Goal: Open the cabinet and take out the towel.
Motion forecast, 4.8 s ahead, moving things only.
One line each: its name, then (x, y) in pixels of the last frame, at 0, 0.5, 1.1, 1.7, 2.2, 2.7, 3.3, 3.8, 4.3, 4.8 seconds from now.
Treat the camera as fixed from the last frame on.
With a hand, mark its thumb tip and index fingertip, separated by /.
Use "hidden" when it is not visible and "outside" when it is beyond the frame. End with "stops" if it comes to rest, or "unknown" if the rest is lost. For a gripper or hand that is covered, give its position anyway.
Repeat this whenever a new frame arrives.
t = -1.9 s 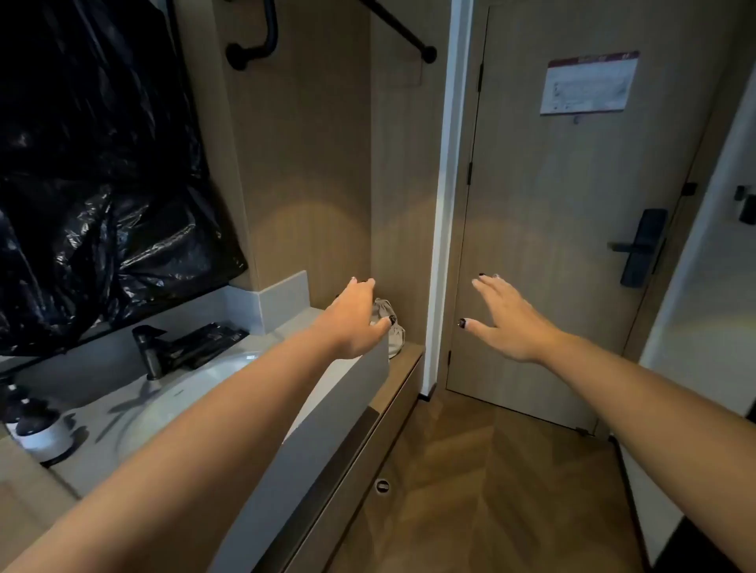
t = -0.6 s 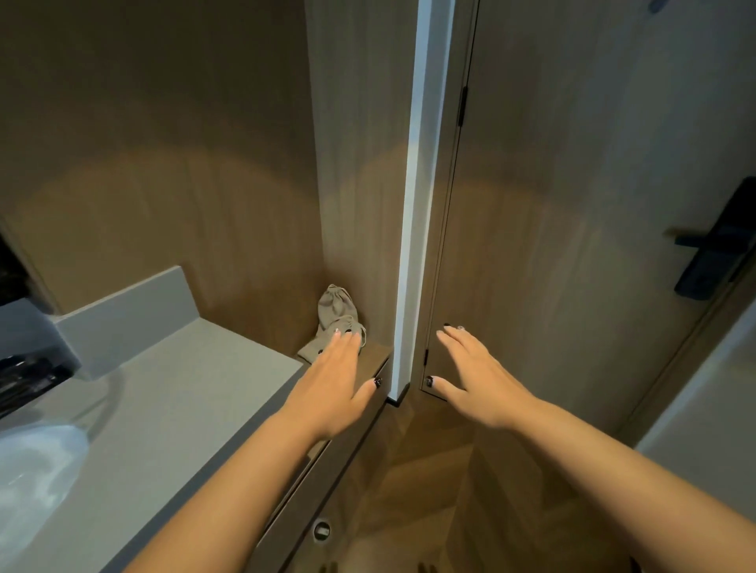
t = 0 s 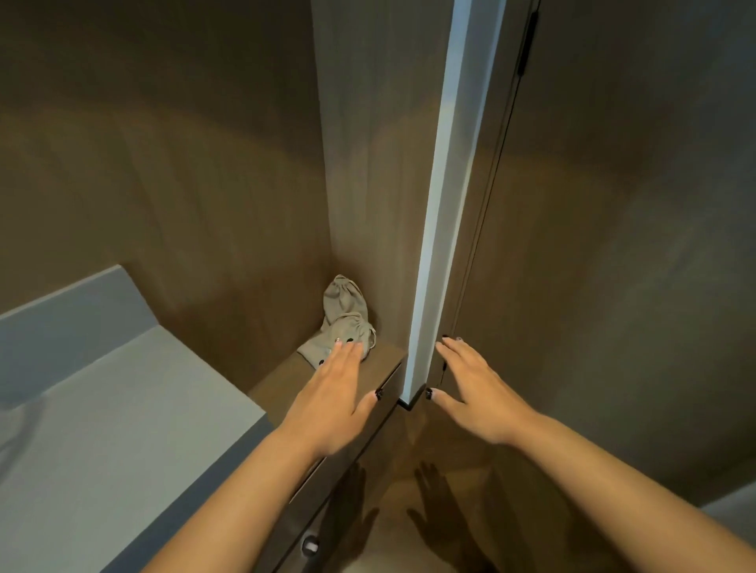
wooden drop-down cabinet door: (334, 467) (334, 467) (334, 467) (334, 467) (334, 467) (336, 440) (355, 449) (376, 480) (377, 481) (390, 472)
left hand: (378, 384)/(360, 331) (403, 353)/(375, 321) (383, 392)/(352, 375) (387, 414)/(360, 408) (376, 450)/(359, 441) (354, 442)/(340, 434) (363, 470)/(366, 457) (396, 506)/(381, 474) (394, 515)/(383, 487) (333, 481)/(312, 473)
right hand: (426, 386)/(433, 334) (430, 339)/(415, 306) (396, 384)/(379, 362) (401, 398)/(381, 381) (381, 435)/(364, 426) (366, 424)/(355, 415) (388, 434)/(381, 442) (417, 471)/(388, 470) (413, 483)/(388, 479) (367, 455)/(347, 456)

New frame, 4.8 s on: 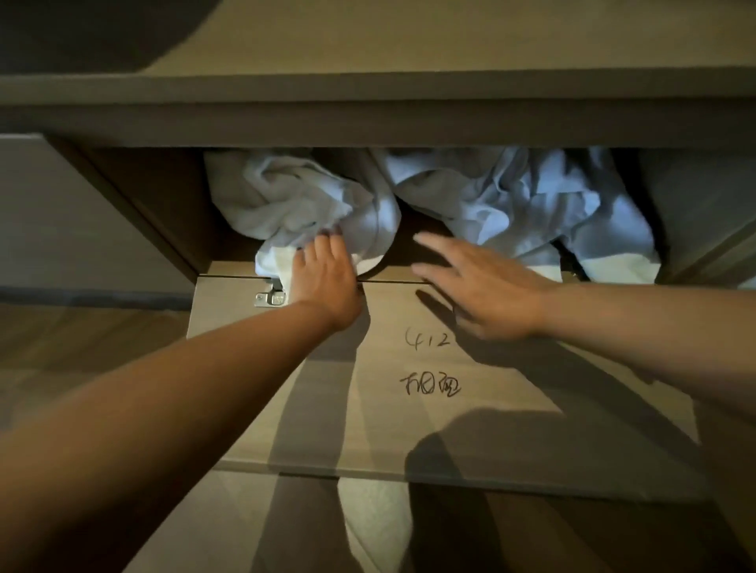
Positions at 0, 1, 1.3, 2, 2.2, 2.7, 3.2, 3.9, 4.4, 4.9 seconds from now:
white towel: (490, 198) (492, 205) (527, 219) (491, 267) (481, 277) (491, 227) (527, 274) (521, 258) (576, 292) (476, 309)
left hand: (354, 282)/(333, 228) (424, 270)/(414, 206) (484, 291)/(453, 197) (479, 329)/(504, 312) (442, 270)/(457, 209) (490, 239)/(524, 221) (469, 278)/(480, 217) (478, 224)/(476, 194) (521, 292)/(517, 198) (493, 244)/(500, 268)
right hand: (457, 310)/(413, 261) (491, 232)/(490, 232) (529, 256)/(547, 229) (543, 231)/(542, 237) (511, 280)/(533, 288) (492, 280)/(527, 174) (570, 272)/(565, 246) (517, 351)/(596, 157) (737, 168)/(691, 140) (493, 315)/(555, 239)

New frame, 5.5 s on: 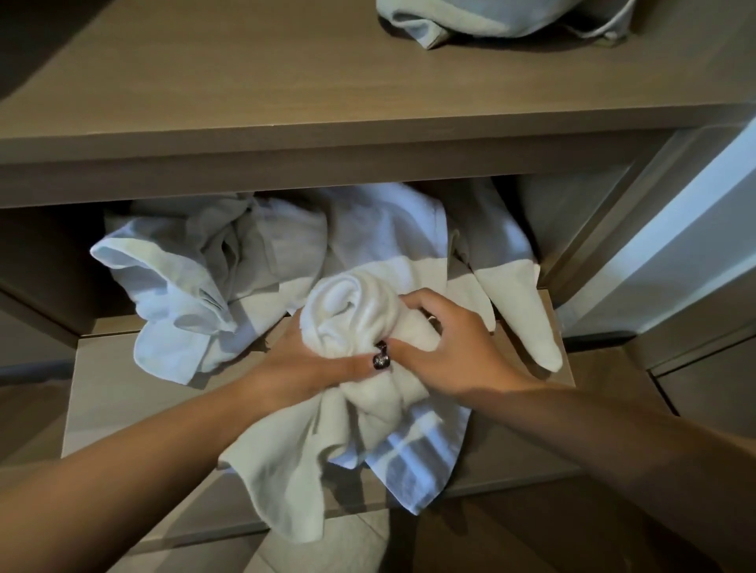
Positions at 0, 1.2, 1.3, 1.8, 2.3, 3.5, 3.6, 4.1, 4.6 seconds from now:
white towel: (343, 360) (308, 344) (305, 349) (297, 357) (297, 360) (282, 412) (294, 382) (326, 359) (328, 362)
white towel: (384, 230) (434, 291) (439, 344) (366, 314) (430, 341) (347, 343) (376, 363) (436, 378) (429, 377)
left hand: (391, 366)/(377, 315) (338, 323)/(309, 294) (338, 326)/(311, 294) (342, 324)/(310, 301) (332, 316)/(300, 292) (305, 340)/(294, 334) (329, 345)/(312, 331) (353, 348)/(315, 306) (352, 357)/(301, 319)
right hand: (380, 340)/(387, 310) (492, 294)/(484, 319) (478, 345)/(495, 347) (342, 293)/(350, 217) (466, 363)/(480, 344) (398, 385)/(391, 344) (420, 402)/(398, 336) (424, 387)/(410, 276) (438, 374)/(426, 313)

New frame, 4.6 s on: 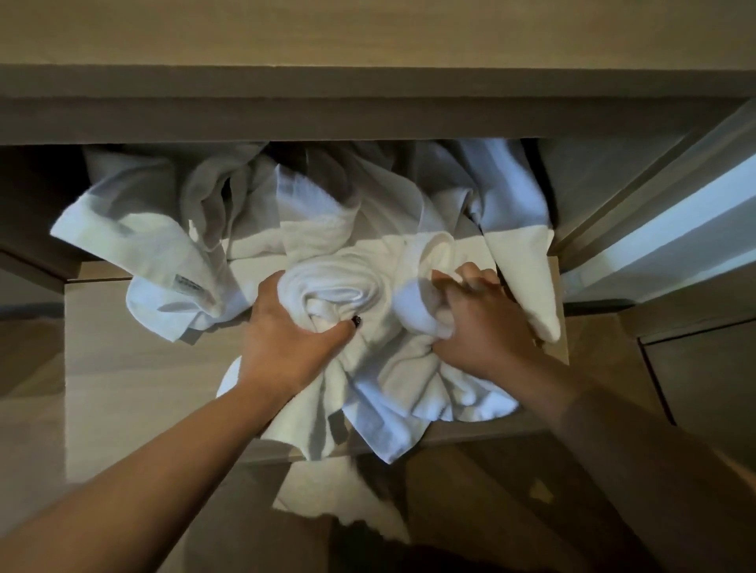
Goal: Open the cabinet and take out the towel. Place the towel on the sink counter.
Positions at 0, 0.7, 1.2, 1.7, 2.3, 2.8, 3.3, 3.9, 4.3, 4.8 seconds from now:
white towel: (328, 325) (169, 354) hidden hidden hidden hidden hidden hidden hidden hidden
white towel: (431, 348) outside hidden hidden hidden hidden hidden hidden hidden hidden

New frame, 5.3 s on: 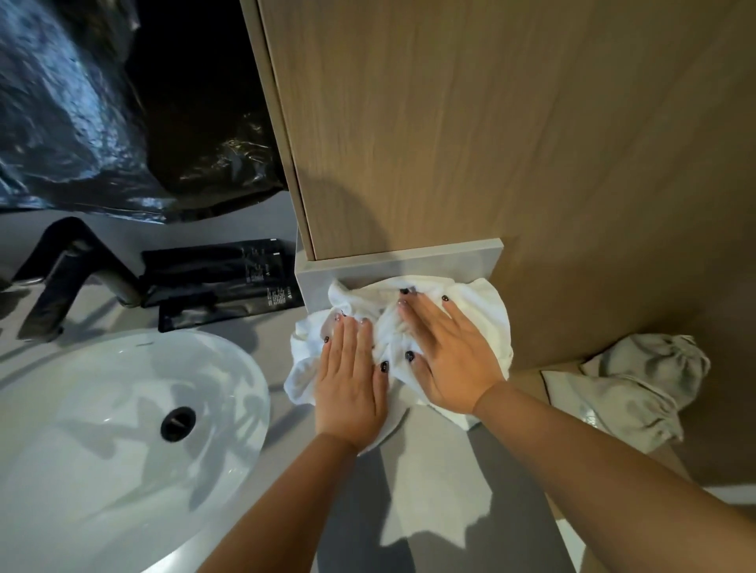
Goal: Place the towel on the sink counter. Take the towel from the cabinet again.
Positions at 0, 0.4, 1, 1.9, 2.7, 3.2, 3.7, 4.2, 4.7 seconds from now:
white towel: (399, 345) (401, 342) (436, 353) (436, 353) hidden hidden hidden hidden hidden
white towel: hidden hidden hidden hidden (534, 529) (507, 491) (528, 518) (542, 522) (550, 544)
left hand: (378, 360)/(361, 321) (379, 377)/(353, 327) (620, 566)/(562, 476) outside (561, 571)/(538, 539) (503, 509)/(497, 501) (516, 532)/(499, 496) (535, 540)/(524, 510) (544, 535)/(524, 506)
right hand: (411, 354)/(405, 305) (432, 383)/(418, 323) (682, 547)/(669, 461) outside (561, 566)/(564, 535) (530, 499)/(526, 477) (566, 519)/(563, 517) (569, 503)/(571, 505) (578, 528)/(570, 523)

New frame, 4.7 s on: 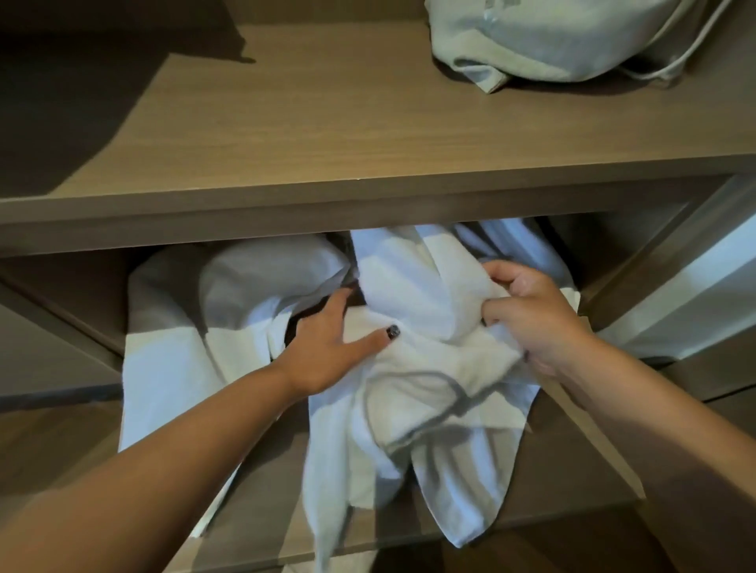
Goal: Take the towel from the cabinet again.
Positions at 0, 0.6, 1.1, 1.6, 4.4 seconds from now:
white towel: (408, 354) (396, 368) (373, 358) (421, 361) (389, 321)
white towel with label: (207, 325) (207, 325) (207, 325) (207, 325) (321, 447)
left hand: (389, 327)/(371, 295) (416, 374)/(408, 320) (344, 260)/(373, 276) (365, 314)/(369, 260) (367, 404)/(363, 302)
right hand: (479, 320)/(454, 291) (426, 309)/(417, 274) (335, 409)/(388, 273) (416, 363)/(399, 265) (414, 305)/(414, 260)

